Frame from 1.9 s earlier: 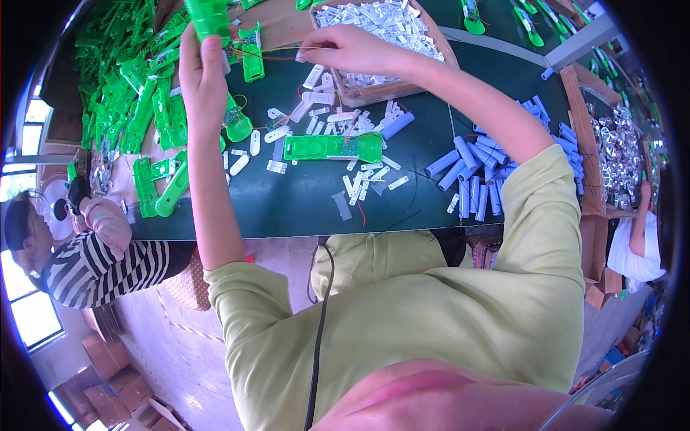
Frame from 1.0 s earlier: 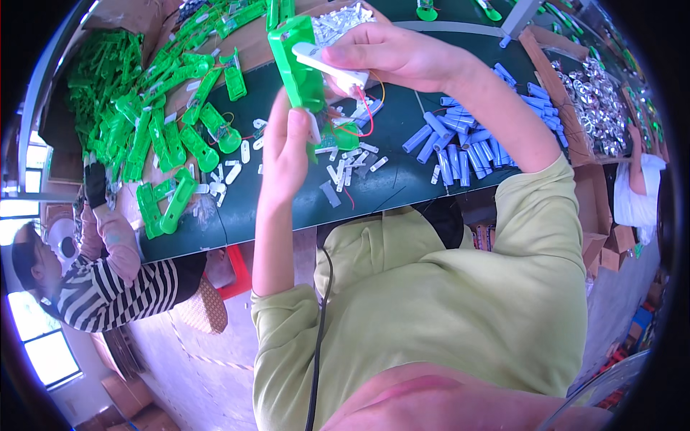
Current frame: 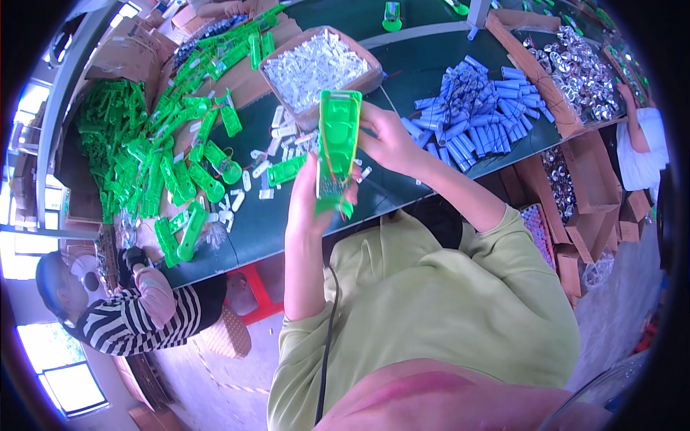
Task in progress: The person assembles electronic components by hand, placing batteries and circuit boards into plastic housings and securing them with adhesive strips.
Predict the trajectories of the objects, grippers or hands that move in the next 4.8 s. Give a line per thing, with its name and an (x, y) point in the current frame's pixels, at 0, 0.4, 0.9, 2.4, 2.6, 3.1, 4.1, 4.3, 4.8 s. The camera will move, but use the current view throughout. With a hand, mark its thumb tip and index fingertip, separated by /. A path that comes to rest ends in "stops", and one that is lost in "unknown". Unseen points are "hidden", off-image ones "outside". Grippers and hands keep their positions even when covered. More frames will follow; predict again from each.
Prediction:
green plastic housing with wires: (337, 151) (337, 140) (322, 121) (318, 123) (324, 104) (340, 112) (348, 110) (348, 112) (341, 114)
blue cylindrical battery: hidden hidden hidden hidden hidden (474, 64) (368, 113) (365, 114) (351, 114)
left hand: (304, 155)/(343, 150) (305, 150)/(333, 128) (306, 136)/(321, 117) (322, 138)/(312, 123) (335, 123)/(324, 109) (348, 130)/(340, 109) (361, 134)/(348, 107) (362, 135)/(349, 110) (357, 139)/(344, 114)
right hand: (347, 131)/(334, 107) (383, 101)/(354, 89) (343, 154)/(350, 138) (340, 143)/(346, 142) (347, 140)/(351, 134) (472, 62)/(475, 58) (363, 87)/(359, 80) (361, 90)/(357, 85) (344, 96)/(346, 92)

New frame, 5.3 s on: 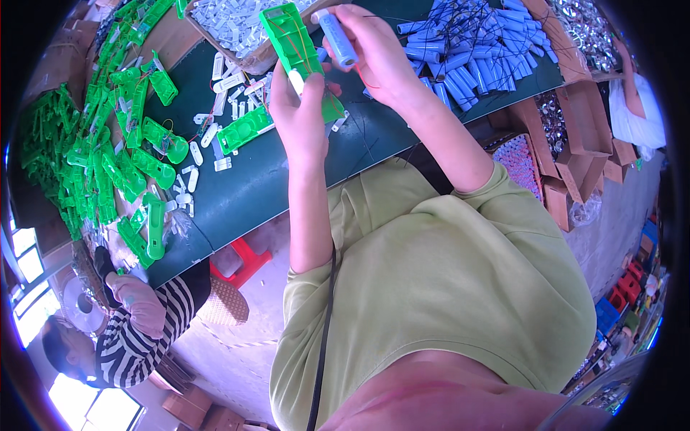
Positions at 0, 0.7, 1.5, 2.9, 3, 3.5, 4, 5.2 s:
green plastic housing with wires: (296, 54) (286, 42) (298, 51) (262, 79) (264, 75) (277, 71) (275, 82) outside
blue cylindrical battery: (337, 40) (333, 86) (310, 51) (262, 69) (265, 68) (289, 71) (278, 74) hidden
small white plastic strip: hidden hidden hidden hidden outside (262, 25) (253, 38) hidden
left hand: (317, 72)/(304, 50) (305, 65)/(299, 46) (323, 75)/(311, 51) (275, 96)/(271, 71) (278, 97)/(273, 71) (299, 101)/(286, 70) (287, 102)/(288, 80) (176, 89)/(149, 93)
right hand: (331, 17)/(323, 23) (313, 86)/(320, 76) (301, 34)/(304, 20) outside outside (281, 21)/(275, 8) (276, 52)/(254, 25) outside

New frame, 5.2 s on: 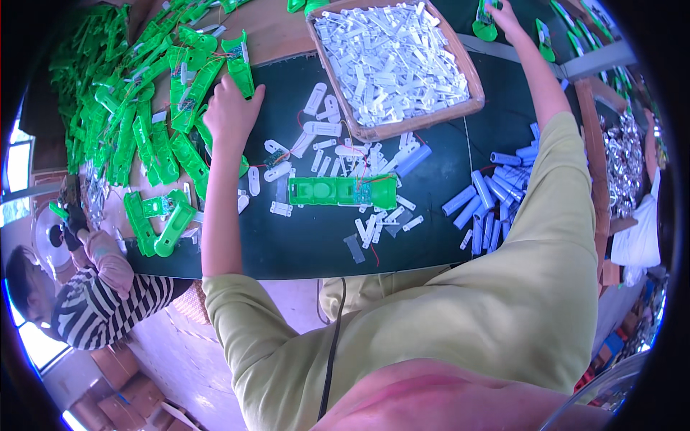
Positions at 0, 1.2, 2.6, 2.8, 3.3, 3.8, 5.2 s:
green plastic housing with wires: (486, 19) (589, 147) (589, 147) hidden hidden hidden hidden
green plastic housing with wires: (238, 65) (510, 236) (476, 243) (486, 243) (502, 219) (498, 174) (508, 170)
left hand: (253, 88)/(220, 75) (466, 227)/(464, 130) (441, 230)/(446, 214) (447, 247)/(447, 200) (461, 214)/(463, 169) (467, 176)/(458, 135) (481, 186)/(488, 151)
right hand: (490, 8)/outside (476, 223)/(426, 198) (521, 183)/(478, 160) (545, 180)/(492, 161) (484, 216)/(485, 203) (465, 195)/(477, 204) (541, 141)/(534, 119)

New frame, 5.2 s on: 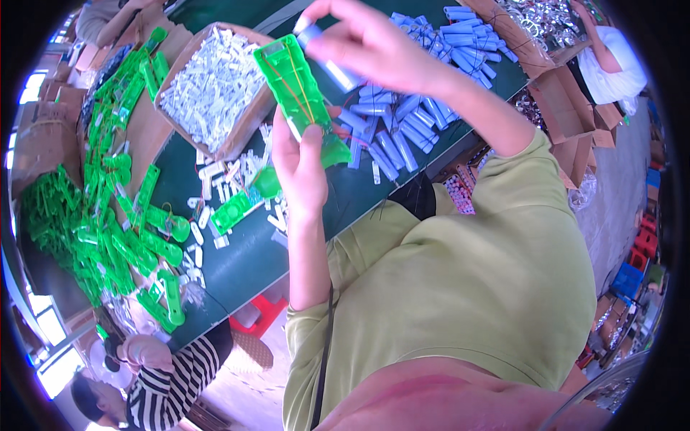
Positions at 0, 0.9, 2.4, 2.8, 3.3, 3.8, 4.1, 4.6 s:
green plastic housing with wires: (299, 97) (266, 140) (194, 199) (189, 205) (193, 215) (204, 203) stops
blue cylindrical battery: (330, 59) (274, 120) (211, 174) (210, 178) (223, 185) (225, 171) stops
small white plastic strip: hidden hidden (223, 90) (218, 96) (196, 157) (203, 135) (203, 128) (203, 135)
left hand: (314, 125)/(304, 93) (291, 146)/(279, 123) (225, 193)/(219, 174) (225, 199)/(219, 178) (241, 214)/(225, 183) (245, 199)/(230, 170) (238, 196)/(227, 168) (241, 193)/(225, 168)
right hand: (312, 45)/(304, 34) (262, 119)/(258, 93) (222, 96)/(221, 91) (213, 95)/(202, 100) (202, 162)/(191, 157) (207, 138)/(197, 131) (204, 133)/(192, 127) (202, 132)/(201, 122)

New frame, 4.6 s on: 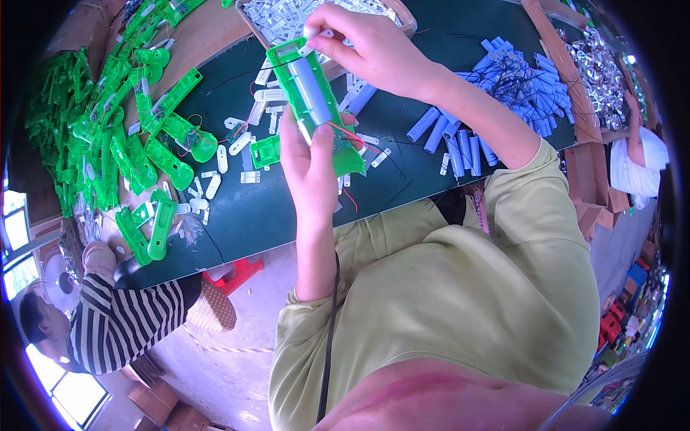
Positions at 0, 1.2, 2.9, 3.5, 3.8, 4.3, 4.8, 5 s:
green plastic housing with wires: (310, 105) (319, 110) outside hidden hidden hidden hidden hidden
green plastic housing with wires: (190, 136) (190, 136) (209, 56) (259, 39) (304, 99) (266, 89) (267, 74) (300, 67)
small white plastic strip: (312, 45) (301, 56) hidden hidden hidden hidden hidden hidden
left hand: (325, 126)/(312, 93) (325, 124)/(326, 101) (164, 44)/(178, 34) (135, 97)/(142, 89) (255, 92)/(285, 119) (230, 97)/(279, 99) (249, 107)/(288, 92) (305, 110)/(313, 102)
right hand: (314, 41)/(316, 31) (319, 59)/(304, 42) (250, 78)/(229, 44) (307, 27)/(289, 45) (307, 82)/(299, 78) (345, 17)/(345, 7) (303, 2)/outside (314, 8)/(305, 13)

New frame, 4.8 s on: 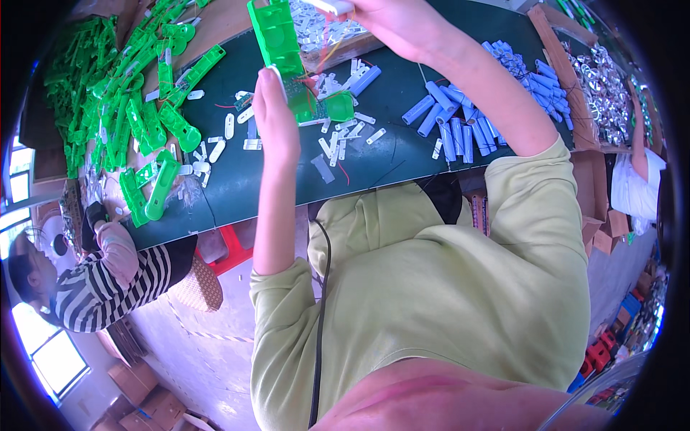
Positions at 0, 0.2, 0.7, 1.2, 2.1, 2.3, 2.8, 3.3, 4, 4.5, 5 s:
green plastic housing with wires: (281, 54) (314, 51) (335, 62) (334, 58) (307, 57) (322, 59) (323, 62) (327, 62) (357, 64) (356, 71) (353, 69)
blue cylindrical battery: hidden hidden hidden hidden hidden hidden hidden hidden (369, 63) (377, 77) (377, 50)
left hand: (261, 72)/(297, 66) (309, 78)/(318, 76) (304, 75)/(346, 77) (330, 82)/(330, 55) (326, 74)/(326, 55) (337, 78)/(336, 56) (329, 75)/(335, 55) (333, 77)/(340, 55) (374, 86)/(372, 65) (369, 87)/(369, 70) (367, 88)/(364, 69)
right hand: outside outside/(320, 2) outside/(347, 12) (347, 68)/(360, 56) (449, 40)/(451, 33) (490, 41)/(497, 42) (479, 40)/(486, 39) (453, 16)/(458, 11) (362, 36)/(375, 41) (371, 48)/(375, 47) (370, 39)/(381, 33)

